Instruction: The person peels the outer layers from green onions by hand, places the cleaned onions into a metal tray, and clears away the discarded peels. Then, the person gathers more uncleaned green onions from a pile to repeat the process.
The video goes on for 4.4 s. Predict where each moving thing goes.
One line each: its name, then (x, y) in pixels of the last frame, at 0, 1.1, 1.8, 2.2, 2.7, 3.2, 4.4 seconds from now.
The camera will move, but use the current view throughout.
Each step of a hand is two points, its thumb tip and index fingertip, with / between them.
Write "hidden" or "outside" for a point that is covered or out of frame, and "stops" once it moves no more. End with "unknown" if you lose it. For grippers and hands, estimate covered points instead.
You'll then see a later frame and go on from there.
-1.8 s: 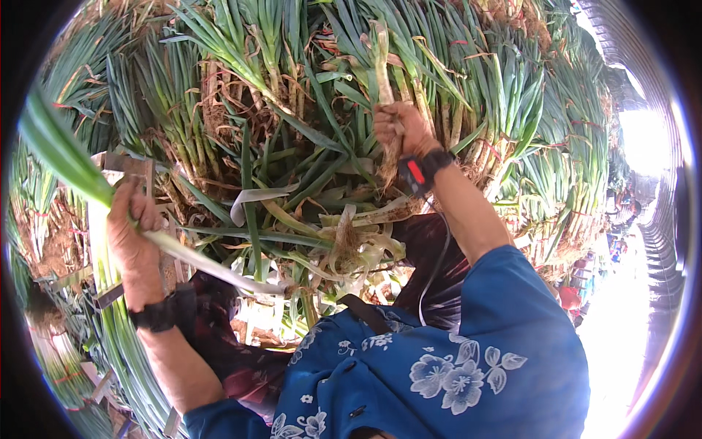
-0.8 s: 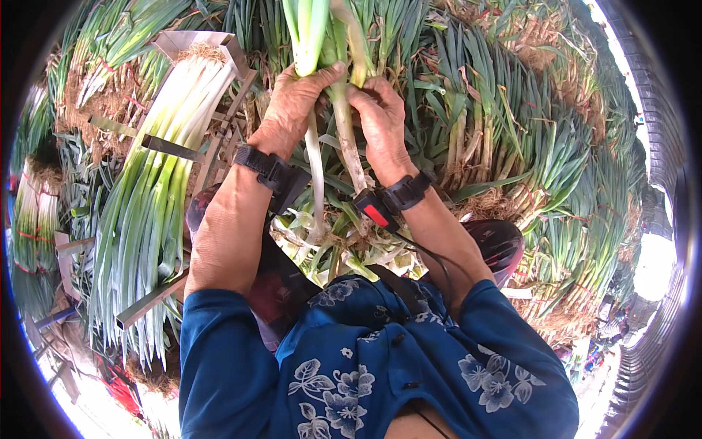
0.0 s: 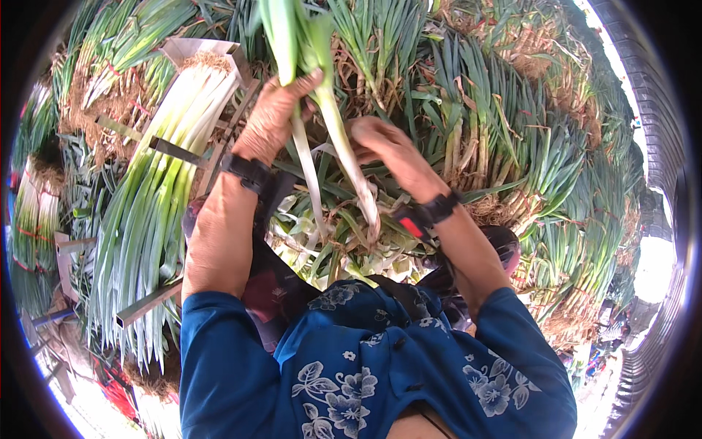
peeled green onion: (296, 121) (297, 144) (305, 147) (298, 145) (240, 112) (294, 126) (305, 136)
green onion with thick neck: (327, 104) (331, 133) (342, 137) (330, 135) (251, 86) (316, 111) (327, 122)
left hand: (323, 70)/(316, 74) (340, 106)/(334, 98) (347, 107)/(344, 104) (336, 106)/(332, 100) (229, 57)/(229, 53) (304, 66)/(310, 73) (319, 89)/(318, 84)
right hand: (361, 129)/(349, 130) (341, 117)/(331, 120) (357, 121)/(333, 125) (330, 155)/(320, 166) (403, 223)/(410, 218) (321, 116)/(316, 116) (341, 115)/(329, 119)

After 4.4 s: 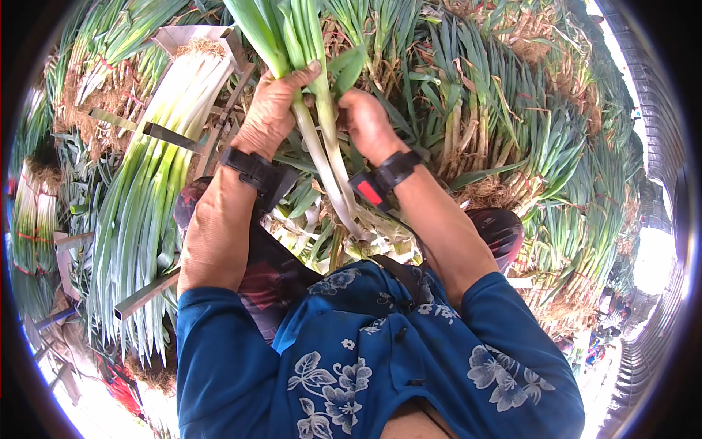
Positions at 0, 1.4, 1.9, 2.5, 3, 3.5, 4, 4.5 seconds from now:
peeled green onion: (302, 115) (279, 99) (304, 108) (309, 121) (314, 123) (313, 129) (305, 114) (234, 98)
green onion with thick neck: (324, 101) (297, 85) (326, 100) (331, 114) (334, 116) (331, 120) (329, 109) (251, 66)
thin white onion peel: hidden hidden hidden hidden hidden (333, 126) (361, 128) (407, 126)
left hand: (314, 67)/(314, 63) (278, 48)/(276, 47) (315, 65)/(320, 59) (331, 79)/(330, 75) (334, 85)/(332, 80) (331, 85)/(332, 83) (316, 69)/(318, 69) (221, 43)/(224, 38)
right hand: (338, 94)/(326, 98) (350, 123)/(347, 113) (341, 107)/(333, 102) (341, 128)/(343, 122) (340, 125)/(345, 118) (334, 129)/(345, 123) (374, 118)/(377, 119) (474, 121)/(470, 124)

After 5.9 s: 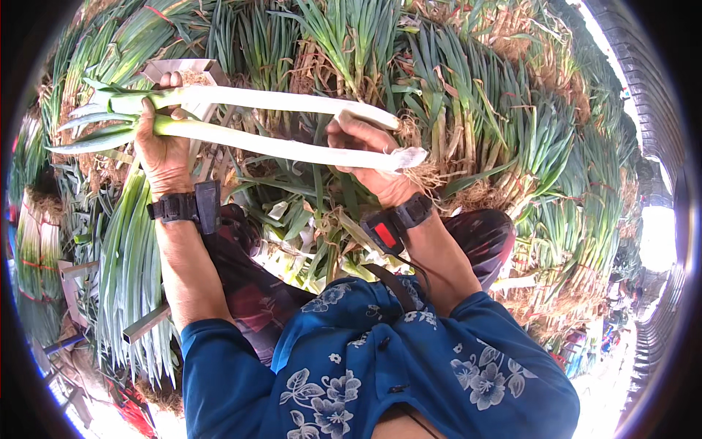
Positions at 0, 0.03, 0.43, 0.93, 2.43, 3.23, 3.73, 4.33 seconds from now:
peeled green onion: (192, 130) (193, 129) (181, 130) (189, 140) (150, 168) hidden hidden hidden
green onion with thick neck: (203, 94) (204, 94) (187, 109) (198, 116) (140, 163) (129, 174) (126, 164) (134, 174)
left hand: (146, 103)/(155, 79) (146, 103)/(155, 80) (127, 120)/(131, 98) (144, 106)/(149, 96) (119, 192)/(123, 188) (130, 179)/(118, 167) (113, 184)/(107, 180) (135, 197)/(130, 191)
right hand: (353, 114)/(336, 124) (355, 115)/(339, 124) (472, 127)/(461, 118) (366, 185)/(370, 180) (408, 221)/(405, 226) (397, 216)/(397, 223) (386, 217)/(386, 222) (386, 217)/(384, 222)

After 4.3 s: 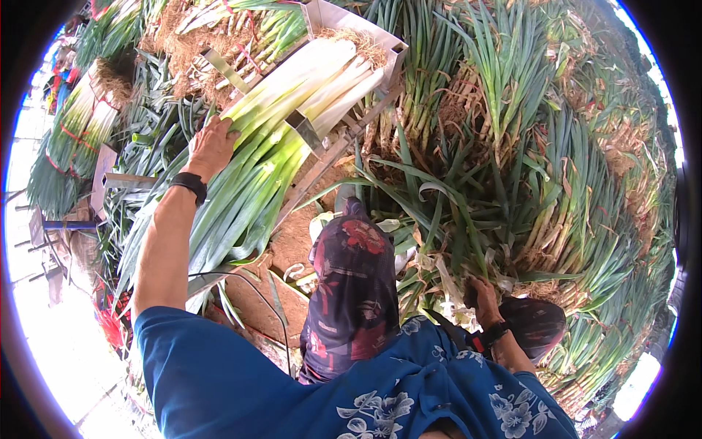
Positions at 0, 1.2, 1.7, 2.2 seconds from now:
green onion with thick neck: (247, 110) (232, 121) hidden hidden
left hand: (236, 134)/(230, 124) (167, 176)/(164, 182) (120, 297)/(122, 292) (163, 96)/(170, 76)
right hand: (474, 277)/(469, 279) (309, 94)/(301, 74) (307, 96)/(300, 75) (516, 216)/(512, 216)

